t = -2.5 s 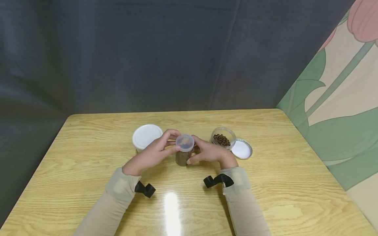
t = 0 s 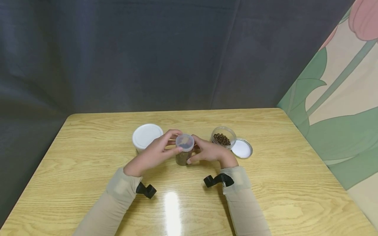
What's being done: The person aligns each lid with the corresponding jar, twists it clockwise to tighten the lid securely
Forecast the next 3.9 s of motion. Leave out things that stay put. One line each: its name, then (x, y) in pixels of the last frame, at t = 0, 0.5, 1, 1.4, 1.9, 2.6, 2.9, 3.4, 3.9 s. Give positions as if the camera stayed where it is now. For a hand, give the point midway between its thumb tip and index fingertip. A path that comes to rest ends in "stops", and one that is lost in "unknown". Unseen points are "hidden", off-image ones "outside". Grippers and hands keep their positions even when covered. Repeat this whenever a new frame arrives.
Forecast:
translucent plastic lid: (185, 142) (185, 142) (185, 142) (184, 142) (184, 139) (183, 133) (182, 132) stops
tall narrow clear jar with dark contents: (183, 157) (183, 157) (183, 157) (183, 158) (184, 155) (183, 148) (183, 146) stops
left hand: (188, 141) (187, 143) (187, 142) (187, 144) (187, 142) (183, 135) stops
right hand: (189, 152) (190, 152) (189, 152) (189, 152) (188, 149) (187, 144) stops

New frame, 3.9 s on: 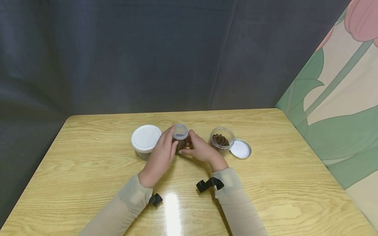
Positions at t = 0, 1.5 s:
right hand: (186, 146) (196, 127)

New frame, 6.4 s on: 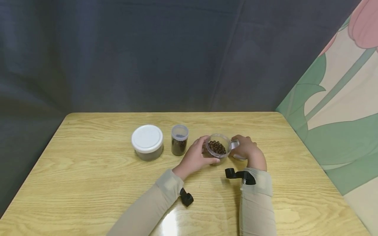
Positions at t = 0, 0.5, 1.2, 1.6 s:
wide clear jar of coffee beans: (217, 147) (214, 152) (212, 158) hidden
left hand: (219, 147) (214, 152) (212, 157) unknown
right hand: (235, 147) (234, 145) (234, 138) unknown

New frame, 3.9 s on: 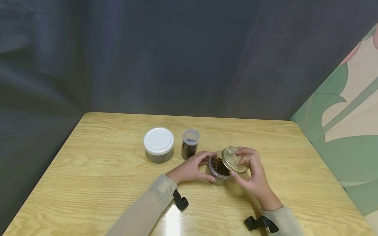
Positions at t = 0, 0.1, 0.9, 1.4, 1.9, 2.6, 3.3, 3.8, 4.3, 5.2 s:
wide clear jar of coffee beans: (219, 170) (218, 170) (218, 176) (218, 176) (218, 176) (217, 177) (218, 178) stops
gold metal lid with white underside: (235, 159) (233, 160) (225, 162) stops
right hand: (239, 167) (237, 169) (228, 172) (225, 173) (225, 168) (223, 168) (225, 168) (234, 160) (234, 164) (235, 161)

